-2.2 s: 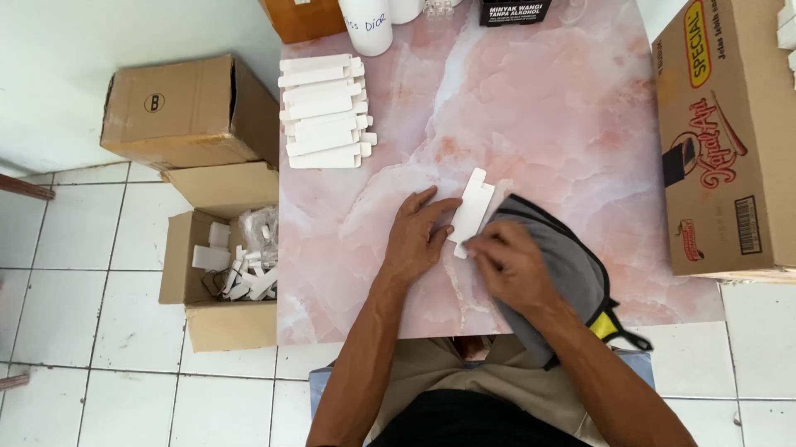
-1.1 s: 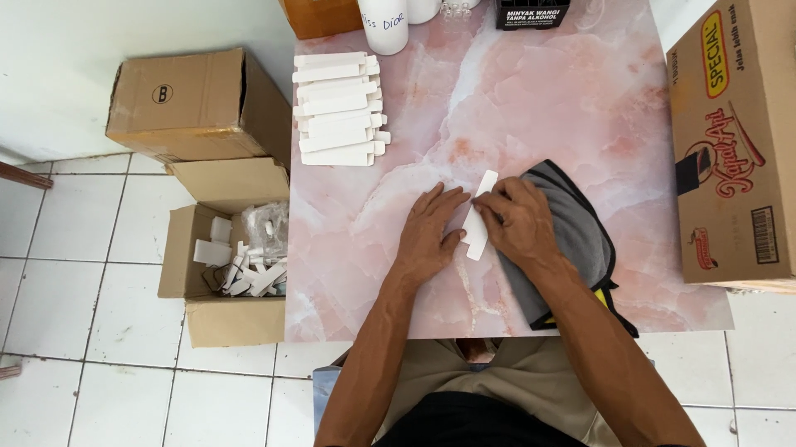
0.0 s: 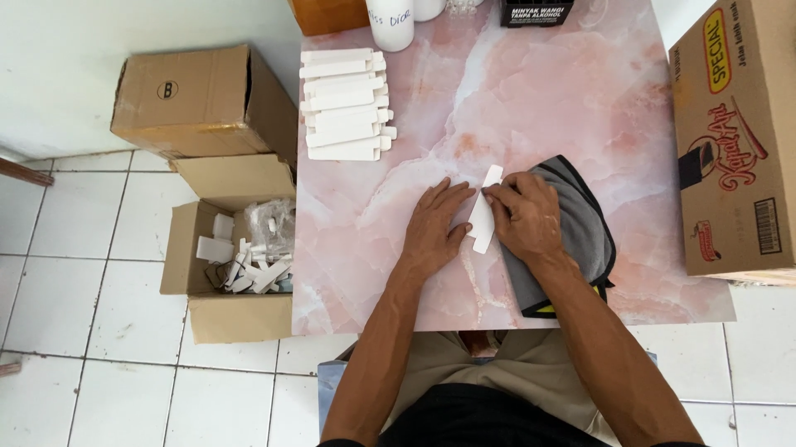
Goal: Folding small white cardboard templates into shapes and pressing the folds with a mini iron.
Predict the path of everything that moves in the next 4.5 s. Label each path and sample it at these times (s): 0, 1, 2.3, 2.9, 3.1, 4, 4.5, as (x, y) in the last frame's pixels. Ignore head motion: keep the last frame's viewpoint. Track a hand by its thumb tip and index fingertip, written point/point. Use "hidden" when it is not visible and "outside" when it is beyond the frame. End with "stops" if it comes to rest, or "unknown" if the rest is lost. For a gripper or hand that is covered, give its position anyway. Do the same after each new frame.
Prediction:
flat white cardboard template: (485, 210) (489, 202) (506, 217) stops
gray and yellow cloth: (566, 240) (591, 268) (585, 248) (599, 241) (590, 229) (604, 269) (605, 274)
left hand: (468, 225)/(474, 191) (505, 229)/(471, 199) (500, 246)/(500, 227) (498, 247)/(496, 234) stops
right hand: (492, 191)/(486, 192) (549, 207)/(541, 200) (516, 194)/(513, 194) (518, 196)/(515, 197) (519, 178)/(514, 179) (517, 234)/(511, 237) (524, 232)/(519, 229)

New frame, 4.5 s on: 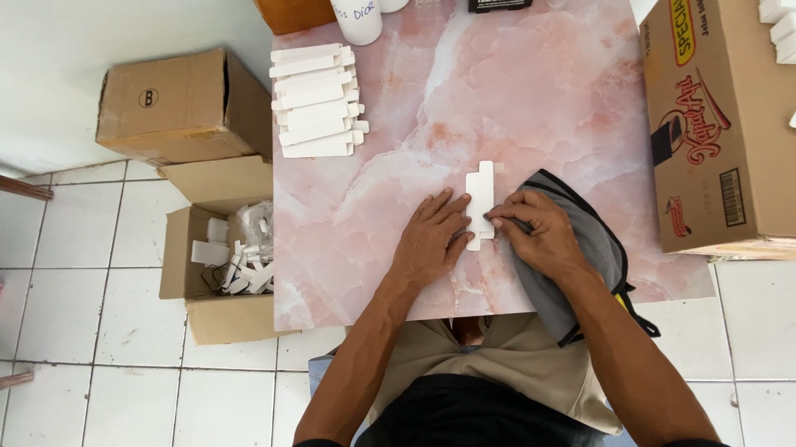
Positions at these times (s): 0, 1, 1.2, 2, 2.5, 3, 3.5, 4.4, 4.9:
flat white cardboard template: (480, 205) (477, 207) (478, 205) (481, 200) (482, 189) (469, 183) (459, 150) stops
gray and yellow cloth: (576, 256) (561, 240) (564, 248) (594, 254) (597, 213) (591, 202) stops
left hand: (472, 235)/(468, 222) (470, 233)/(467, 188) (459, 227)/(466, 188) (493, 217)/(458, 195) (494, 222)/(463, 196) (460, 191)/(455, 185) (452, 133)/(432, 109) (447, 116)/(449, 121) (442, 115)/(451, 123)
right hand: (496, 219)/(490, 216) (483, 203)/(474, 198) (482, 215)/(473, 213) (558, 189)/(541, 190) (537, 160)/(532, 153) (464, 192)/(444, 177) (459, 154)/(454, 143) (450, 131)/(450, 128) (463, 116)/(453, 121)

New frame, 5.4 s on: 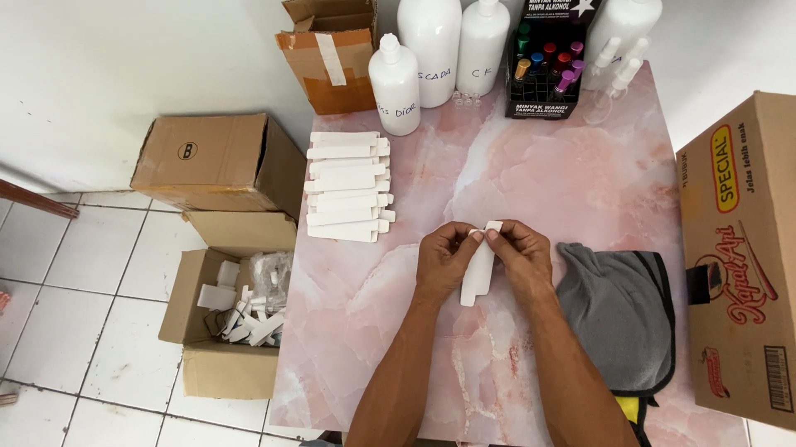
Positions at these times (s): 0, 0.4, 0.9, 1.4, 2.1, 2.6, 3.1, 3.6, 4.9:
flat white cardboard template: (479, 263) (482, 270) (468, 256) (497, 222) (471, 222) (478, 251) (481, 267) stops
left hand: (480, 233)/(481, 236) (481, 237)/(482, 241) (452, 220)/(462, 233) (485, 254)/(475, 221) (474, 231)/(475, 228) (485, 242)/(479, 247) (476, 241)/(475, 249) (472, 230)/(471, 234) (469, 230)/(472, 228)
right hand: (487, 230)/(484, 230) (491, 227)/(491, 230) (481, 235)/(475, 240) (502, 223)/(497, 227) (479, 234)/(473, 228) (488, 234)/(486, 231) (484, 237)/(483, 246) stops

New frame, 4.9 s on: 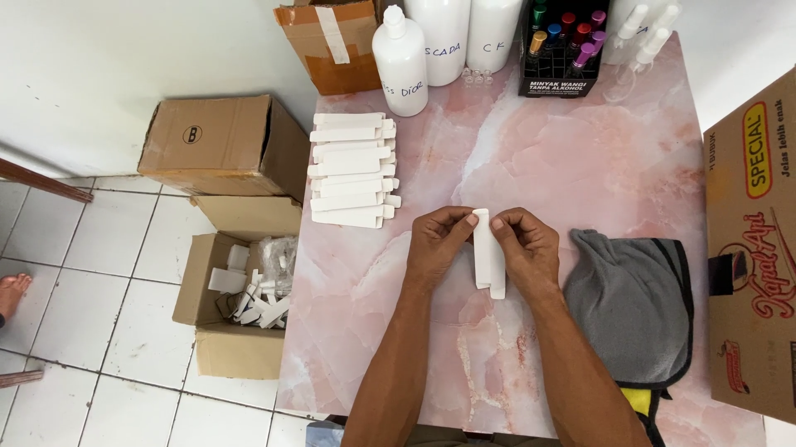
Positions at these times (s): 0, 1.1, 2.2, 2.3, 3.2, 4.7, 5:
flat white cardboard template: (489, 253) (500, 265) (488, 211) (495, 211) (488, 250) (466, 232) (453, 230)
left hand: (478, 216)/(480, 213) (490, 225)/(491, 227) (482, 222)/(478, 214) (489, 226)/(484, 221) (486, 235)/(479, 210) (453, 214)/(430, 187) (441, 222)/(425, 197)
right hand: (497, 218)/(492, 230) (507, 214)/(497, 224) (493, 218)/(493, 216) (500, 217)/(499, 216) (503, 218)/(499, 212) (472, 241)/(489, 207) (473, 236)/(482, 220)

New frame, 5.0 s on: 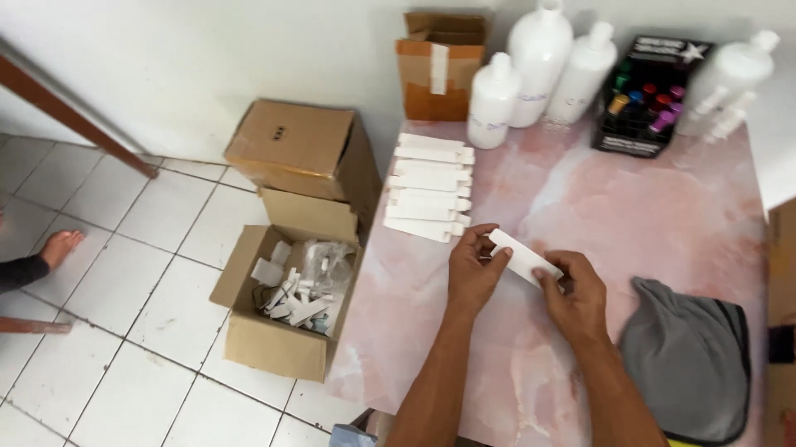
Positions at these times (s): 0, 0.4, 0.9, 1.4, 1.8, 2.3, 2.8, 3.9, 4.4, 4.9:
flat white cardboard template: (524, 258) (419, 217) (415, 203) (432, 203) stops
small folded white box: hidden hidden hidden outside outside outside outside (786, 314) (563, 279) (565, 288)
left hand: (508, 252)/(496, 228) (409, 221)/(385, 204) (431, 235)/(394, 202) (408, 221)/(371, 201) (552, 242)/(537, 216) outside outside (659, 276)/(649, 256) (525, 265)/(524, 253) (531, 268)/(528, 254)
right hand: (536, 269)/(546, 256) (443, 231)/(436, 211) (434, 214)/(436, 192) (454, 235)/(483, 204) (566, 288)/(573, 261) outside outside (711, 311)/(734, 290) (553, 292)/(562, 279) (544, 299)/(558, 285)

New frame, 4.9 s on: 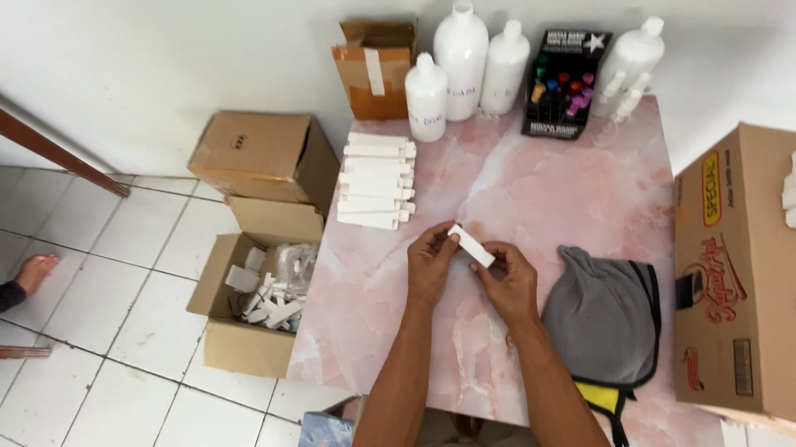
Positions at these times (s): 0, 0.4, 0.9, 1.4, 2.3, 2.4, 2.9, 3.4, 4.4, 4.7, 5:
small folded white box: (471, 246) (472, 249) (479, 247) (476, 246) (456, 241) (453, 240) (444, 235) (448, 236) (485, 244) (494, 243) (495, 249)
left hand: (457, 234)/(455, 222) (459, 230)/(453, 223) (462, 229)/(451, 228) (460, 232)/(457, 229) (459, 232)/(459, 224) (458, 233)/(458, 226) (455, 233)/(454, 224) (454, 235)/(454, 224) (497, 253)/(484, 234) (496, 256)/(491, 238) (490, 263)/(491, 228)
right hand: (471, 262)/(483, 249) (467, 262)/(475, 254) (469, 261)/(476, 249) (465, 260)/(476, 247) (463, 255)/(469, 246) (462, 255)/(467, 246) (456, 252)/(465, 246) (457, 251)/(466, 247) (487, 253)/(490, 245) (490, 256)/(491, 242) (505, 254)/(501, 233)

